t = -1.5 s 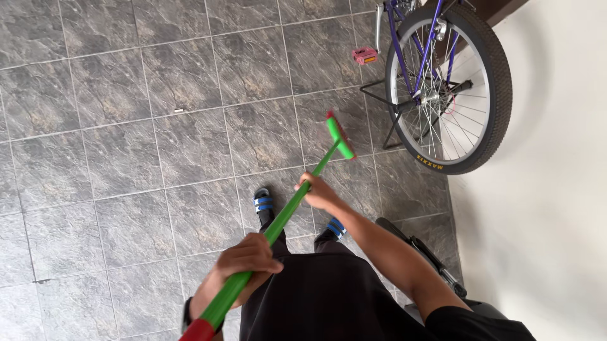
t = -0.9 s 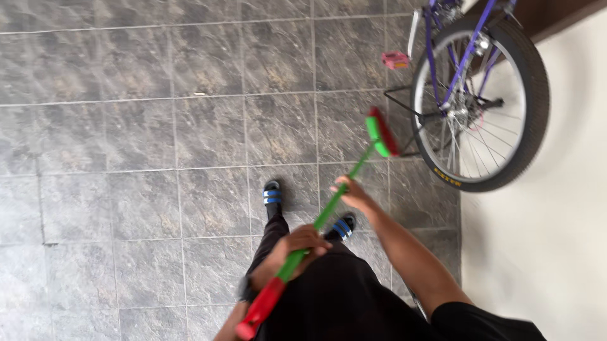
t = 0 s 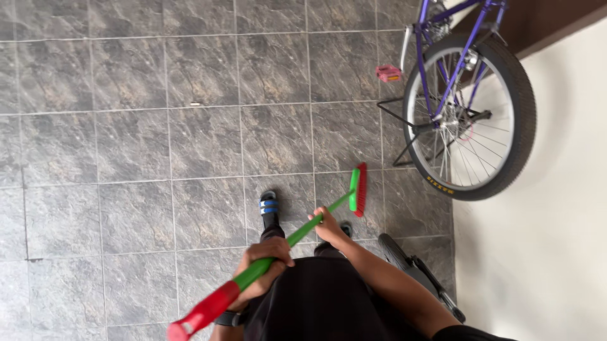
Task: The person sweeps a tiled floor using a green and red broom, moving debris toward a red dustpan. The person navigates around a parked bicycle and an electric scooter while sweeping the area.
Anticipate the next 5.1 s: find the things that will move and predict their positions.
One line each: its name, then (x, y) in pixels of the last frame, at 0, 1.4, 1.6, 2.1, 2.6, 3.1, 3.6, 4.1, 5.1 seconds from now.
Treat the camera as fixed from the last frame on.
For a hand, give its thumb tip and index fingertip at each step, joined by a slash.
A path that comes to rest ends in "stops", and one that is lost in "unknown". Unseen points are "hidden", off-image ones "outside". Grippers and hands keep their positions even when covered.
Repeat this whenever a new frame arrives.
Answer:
green and red broom: (305, 230) (210, 191) (180, 165) (251, 173) (219, 143) (191, 108) (241, 133) (149, 97) (195, 110)
left hand: (283, 265)/(288, 265) (152, 223)/(155, 220) (129, 216)/(125, 213) (198, 202)/(198, 198) (175, 159)/(176, 156) (151, 153)/(147, 149) (189, 123)/(190, 117) (92, 115)/(88, 105) (131, 112)/(134, 106)
right hand: (307, 214)/(314, 211) (229, 184)/(238, 183) (195, 156)/(205, 155) (273, 164)/(280, 163) (234, 142)/(242, 140) (203, 121)/(213, 118) (261, 144)/(272, 144) (170, 109)/(181, 109) (215, 120)/(225, 122)

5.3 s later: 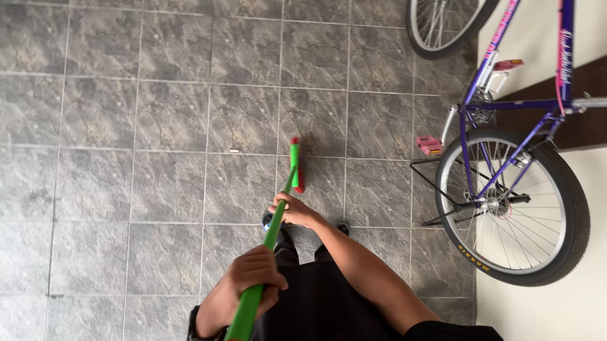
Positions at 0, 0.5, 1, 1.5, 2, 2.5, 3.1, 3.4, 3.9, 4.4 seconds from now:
green and red broom: (277, 218) (358, 243) (372, 226) (387, 207) (367, 153) (364, 133) (324, 110) (331, 101) (388, 108) (403, 81)
left hand: (276, 290)/(280, 286) (350, 286)/(360, 286) (394, 275)/(405, 276) (404, 240)/(415, 237) (377, 169)/(386, 165) (360, 125)/(363, 122) (331, 109)/(339, 104) (344, 116)/(347, 107) (394, 107)/(402, 100) (474, 73)/(479, 66)
right hand: (269, 209)/(279, 209) (351, 238)/(355, 234) (347, 223)/(348, 219) (365, 204)/(370, 207) (350, 155)/(354, 159) (356, 157)/(356, 152) (308, 125)/(311, 130) (312, 120)/(318, 126) (378, 117)/(384, 110) (364, 109)/(370, 113)

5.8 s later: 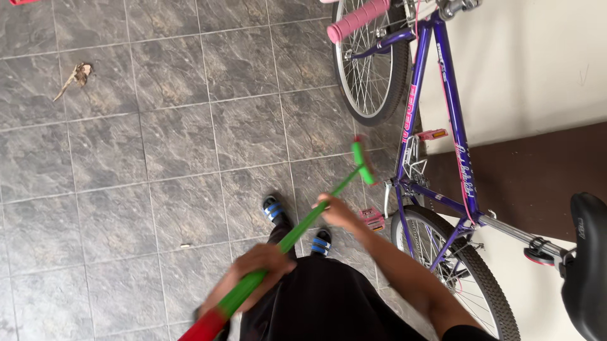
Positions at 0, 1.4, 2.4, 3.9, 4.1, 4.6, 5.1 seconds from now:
green and red broom: (308, 221) (258, 165) (230, 159) (156, 246) (139, 258) (231, 206) (172, 226)
left hand: (282, 274)/(284, 270) (237, 190)/(238, 183) (219, 187)/(217, 174) (147, 281)/(141, 269) (136, 306)/(127, 301) (182, 250)/(181, 243) (165, 274)/(163, 263)
right hand: (313, 208)/(319, 207) (263, 156)/(273, 146) (232, 151)/(233, 126) (172, 242)/(176, 236) (159, 257)/(167, 248) (253, 197)/(260, 191) (184, 221)/(192, 217)

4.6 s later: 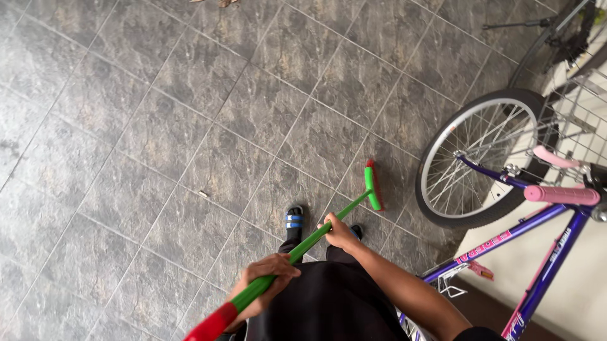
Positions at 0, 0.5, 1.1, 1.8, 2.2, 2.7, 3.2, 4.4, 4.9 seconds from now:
green and red broom: (314, 238) (268, 228) (361, 239) (433, 249) (432, 249) (440, 249) (426, 247) (453, 255) (465, 268)
left hand: (288, 278)/(294, 274) (277, 301)/(288, 297) (346, 280)/(359, 264) (418, 264)/(418, 261) (448, 269)/(443, 266) (455, 262)/(453, 253) (446, 270)/(442, 263) (464, 282)/(460, 270) (515, 311)/(506, 292)
right hand: (317, 225)/(325, 224) (258, 212)/(265, 212) (344, 229)/(349, 234) (434, 243)/(446, 235) (414, 236)/(422, 240) (434, 244)/(442, 239) (412, 237)/(416, 240) (445, 245)/(455, 235) (438, 245)/(441, 252)

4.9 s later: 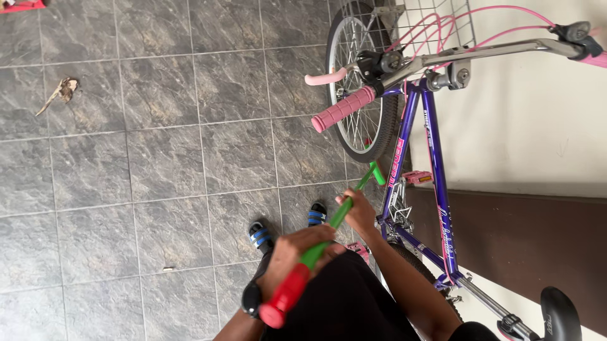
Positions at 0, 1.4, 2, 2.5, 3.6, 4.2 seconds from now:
green and red broom: (340, 216) (363, 213) (356, 216) (361, 209) (350, 218) (305, 232)
left hand: (340, 251)/(331, 237) (369, 268)/(358, 244) (362, 265)/(354, 238) (357, 268)/(355, 238) (330, 250)/(333, 241) (286, 274)/(290, 268)
right hand: (336, 199)/(344, 202) (360, 186)/(366, 187) (351, 196)/(359, 193) (360, 183)/(368, 177) (352, 198)/(360, 198) (304, 214)/(311, 217)

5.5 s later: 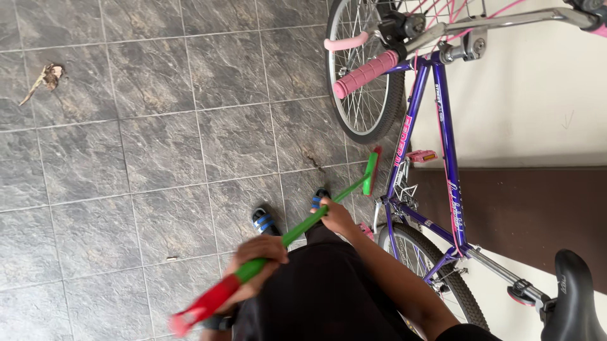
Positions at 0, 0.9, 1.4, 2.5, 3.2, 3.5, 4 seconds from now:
green and red broom: (308, 223) (293, 231) (316, 222) (363, 193) (370, 193) (380, 182) (380, 185)
left hand: (281, 265)/(285, 261) (261, 306)/(259, 310) (300, 264)/(302, 263) (362, 253)/(366, 233) (382, 263)/(368, 241) (385, 245)/(378, 231) (395, 236)/(392, 216)
right hand: (312, 211)/(322, 211) (292, 221)/(305, 221) (315, 211)/(324, 212) (360, 174)/(368, 160) (359, 174)/(365, 174) (370, 161)/(382, 148) (367, 167)/(374, 167)

